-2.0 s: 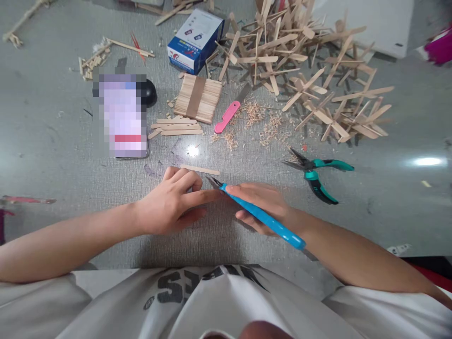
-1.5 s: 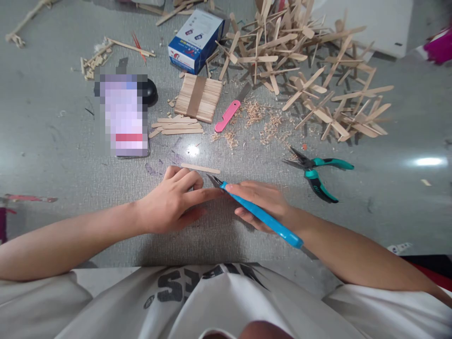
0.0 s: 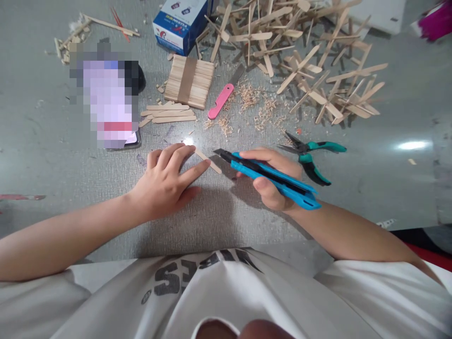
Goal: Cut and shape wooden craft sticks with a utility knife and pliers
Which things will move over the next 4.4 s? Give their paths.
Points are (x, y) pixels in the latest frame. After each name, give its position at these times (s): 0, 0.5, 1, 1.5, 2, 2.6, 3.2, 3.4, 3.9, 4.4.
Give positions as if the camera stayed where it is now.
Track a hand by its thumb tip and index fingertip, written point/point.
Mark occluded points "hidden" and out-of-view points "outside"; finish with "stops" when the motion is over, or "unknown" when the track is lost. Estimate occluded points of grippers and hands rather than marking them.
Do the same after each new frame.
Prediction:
blue utility knife: (268, 179) (257, 180) (250, 182) (249, 184) (249, 184) (249, 185) (249, 186) (248, 186) (246, 187) (240, 194)
left hand: (195, 184)/(207, 163) (196, 185)/(201, 154) (196, 184)/(202, 154) (190, 169)/(196, 156) (199, 190)/(206, 174) (199, 202)/(216, 170) (200, 206)/(220, 173) (200, 206)/(221, 170) (201, 205)/(218, 171) (202, 205)/(214, 169)
right hand: (251, 184)/(239, 158) (237, 183)/(230, 162) (231, 186)/(223, 164) (231, 185)/(221, 167) (231, 186)/(221, 165) (230, 185)/(223, 166) (229, 187)/(221, 168) (229, 187)/(221, 167) (229, 187)/(221, 170) (227, 190)/(215, 175)

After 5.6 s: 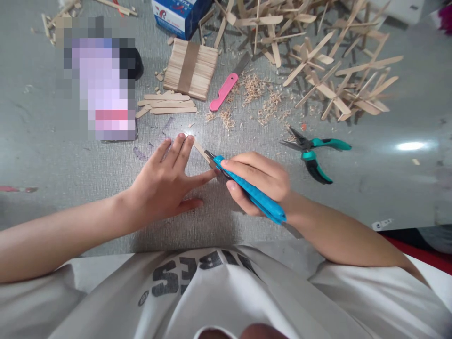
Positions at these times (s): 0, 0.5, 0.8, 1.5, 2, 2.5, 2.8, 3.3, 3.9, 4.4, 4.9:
blue utility knife: (247, 189) (254, 191) (254, 192) (256, 189) stops
left hand: (198, 201)/(214, 167) (196, 196)/(209, 155) (195, 193)/(196, 143) (195, 178)/(198, 137) (193, 179)/(198, 137) (193, 181)/(199, 142) stops

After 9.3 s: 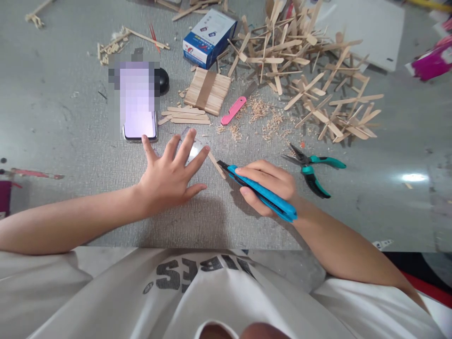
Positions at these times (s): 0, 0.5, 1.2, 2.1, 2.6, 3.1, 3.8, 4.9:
blue utility knife: (258, 191) (259, 191) (253, 193) (241, 208) (252, 200) (252, 198) stops
left hand: (202, 184)/(210, 150) (203, 182)/(208, 153) (204, 183)/(209, 155) (134, 109)/(114, 92) (145, 117)/(122, 97) (129, 124)/(115, 95) (120, 126)/(114, 99) (124, 114)/(111, 97)
right hand: (242, 188)/(234, 175) (242, 188)/(234, 175) (234, 190)/(228, 174) (228, 196)/(220, 191) (232, 192)/(227, 182) (234, 189)/(228, 179) stops

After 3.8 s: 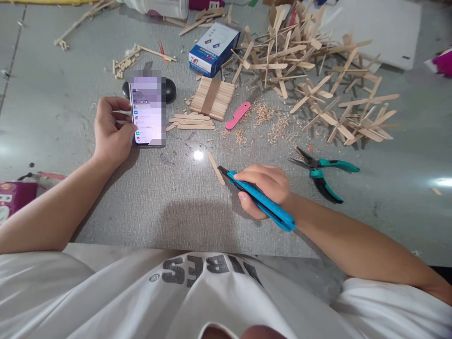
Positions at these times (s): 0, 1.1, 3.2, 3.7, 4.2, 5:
blue utility knife: (259, 200) (260, 199) (259, 199) (258, 198) (257, 198) (247, 207)
wooden craft stick: (215, 168) (215, 168) (215, 168) (215, 168) (215, 168) (208, 181)
left hand: (132, 132)/(126, 108) (136, 122)/(124, 107) unknown
right hand: (240, 193)/(234, 181) (239, 192)/(234, 182) (239, 192)/(233, 181) (239, 193)/(233, 181) (238, 193)/(232, 181) (219, 203)/(223, 189)

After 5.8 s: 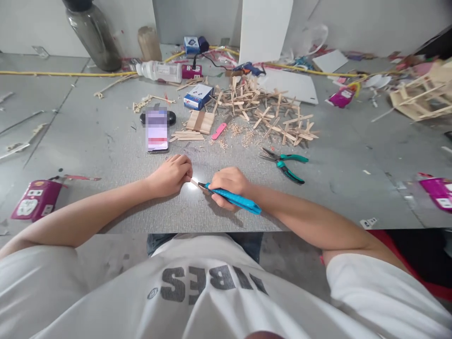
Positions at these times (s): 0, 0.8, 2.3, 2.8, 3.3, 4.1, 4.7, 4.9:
right hand: (213, 196)/(210, 193) (212, 199)/(208, 187) (210, 207)/(205, 191) (210, 207)/(204, 188) (212, 193)/(208, 179) (211, 194)/(210, 184) (206, 194)/(204, 185) (206, 193)/(203, 185)

